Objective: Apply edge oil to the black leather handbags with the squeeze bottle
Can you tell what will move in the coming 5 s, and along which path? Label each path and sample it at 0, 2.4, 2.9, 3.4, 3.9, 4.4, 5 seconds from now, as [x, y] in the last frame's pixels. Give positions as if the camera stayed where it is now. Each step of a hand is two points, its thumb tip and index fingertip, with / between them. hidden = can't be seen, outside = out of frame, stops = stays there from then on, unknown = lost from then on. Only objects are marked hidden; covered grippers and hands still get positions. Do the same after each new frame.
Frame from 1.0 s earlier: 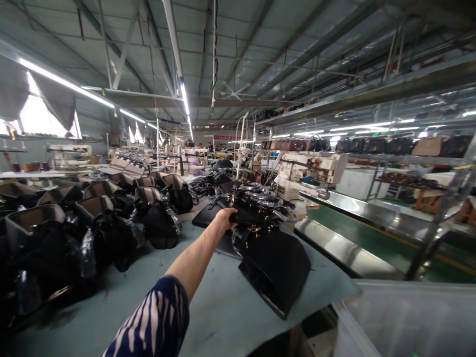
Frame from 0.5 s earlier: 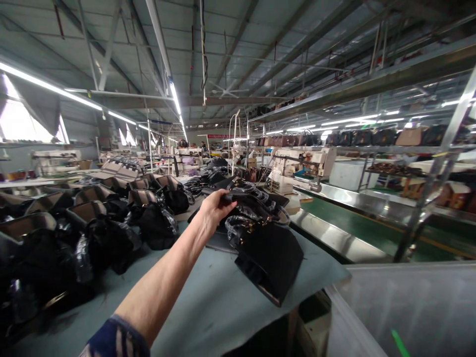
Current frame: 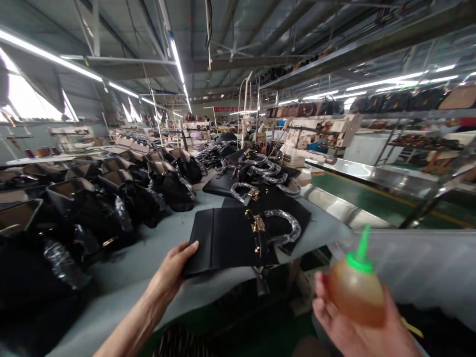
black leather handbag: [227, 238] hidden hidden [229, 256] [226, 255] [220, 231] [209, 244]
squeeze bottle with green nozzle: hidden [319, 209] [269, 185] [243, 186] [256, 179] [264, 172] [250, 180]

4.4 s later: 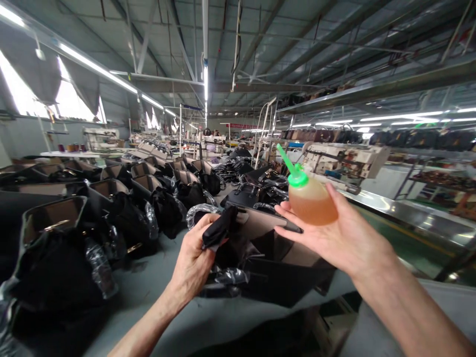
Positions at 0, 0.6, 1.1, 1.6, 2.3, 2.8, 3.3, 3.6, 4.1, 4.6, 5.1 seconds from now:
black leather handbag: [268, 258] [256, 271] [254, 274] [269, 274] [253, 279] [256, 283] [256, 279] [260, 277] [259, 276] [257, 269] outside
squeeze bottle with green nozzle: [312, 200] [296, 206] [290, 208] [291, 205] [285, 208] [277, 206] [278, 206] [284, 207] [287, 213] [329, 231] [351, 295]
left hand: [224, 231]/[228, 235] [190, 278]/[221, 258] [178, 272]/[179, 270] [256, 315]/[249, 269] [190, 268]/[184, 281] [232, 263]/[247, 253] [221, 261]/[219, 245] [234, 256]/[202, 216] [224, 243]/[210, 237] [217, 218]/[219, 209] [215, 256]/[224, 253]
right hand: [318, 186]/[295, 188] [302, 193]/[288, 190] [298, 193]/[284, 192] [300, 191]/[284, 193] [291, 191]/[279, 192] [281, 188]/[269, 193] [283, 190]/[274, 192] [287, 190]/[278, 192] [291, 191]/[283, 195] [336, 206]/[317, 208] [346, 278]/[333, 265]

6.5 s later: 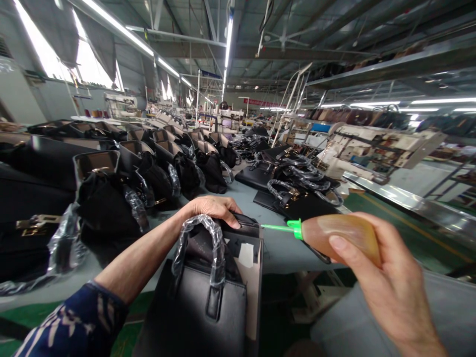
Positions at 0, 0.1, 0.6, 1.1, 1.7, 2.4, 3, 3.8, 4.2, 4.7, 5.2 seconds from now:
black leather handbag: [207, 293] [207, 293] [208, 292] [209, 293] [212, 294] [212, 302] [215, 301] [215, 303] [214, 301] [217, 297] [239, 226]
squeeze bottle with green nozzle: [338, 238] [337, 238] [340, 243] [337, 249] [336, 250] [339, 262] [339, 277] [341, 311] [343, 328] [347, 346] [388, 312]
left hand: [239, 232]/[242, 233] [239, 232]/[242, 233] [240, 232]/[242, 234] [239, 231]/[241, 233] [242, 232]/[244, 235] [242, 231]/[243, 235] [242, 231]/[242, 233] [241, 230]/[241, 232] [241, 231]/[245, 233] [241, 229]/[242, 231] [264, 172]/[259, 173]
right hand: [334, 231]/[345, 219] [336, 232]/[345, 219] [338, 237]/[347, 222] [334, 241]/[340, 229] [332, 238]/[335, 235] [332, 250]/[334, 244] [333, 265]/[336, 259] [334, 299]/[334, 284] [337, 315]/[336, 301] [341, 335]/[341, 315] [392, 300]/[376, 291]

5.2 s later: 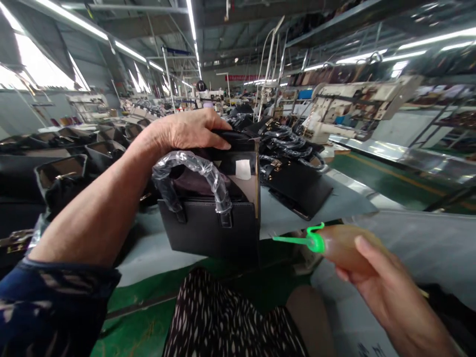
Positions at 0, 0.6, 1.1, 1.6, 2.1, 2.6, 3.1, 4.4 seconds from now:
black leather handbag: [213, 203] [217, 212] [222, 229] [221, 231] [221, 235] [223, 244] [224, 245] [227, 250]
squeeze bottle with green nozzle: [348, 248] [324, 224] [306, 210] [302, 210] [303, 215] [305, 221] [304, 214] [310, 231]
left hand: [227, 147]/[226, 149] [228, 179]/[229, 178] [226, 194]/[229, 193] [228, 195]/[230, 195] [229, 199]/[231, 196] [225, 214]/[233, 200] [225, 216]/[232, 203] [218, 236]/[230, 222]
right hand: [350, 237]/[341, 233] [326, 215]/[322, 213] [305, 206]/[315, 200] [300, 208]/[313, 200] [301, 212]/[311, 205] [303, 215]/[310, 210] [302, 208]/[308, 205] [309, 222]/[310, 224]

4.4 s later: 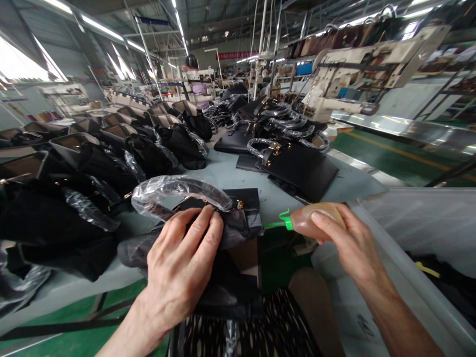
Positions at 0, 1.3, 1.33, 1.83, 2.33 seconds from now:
squeeze bottle with green nozzle: [316, 221] [321, 240] [322, 240] [327, 255] [332, 268]
right hand: [315, 212]/[316, 212] [318, 230]/[316, 227] [318, 231]/[317, 228] [323, 245]/[320, 236] [327, 258]/[323, 250]

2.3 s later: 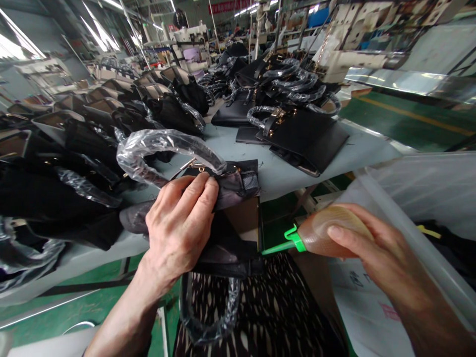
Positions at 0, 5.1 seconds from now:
black leather handbag: [216, 222] [198, 154]
left hand: [209, 204]/[218, 186] [187, 102]/[196, 103]

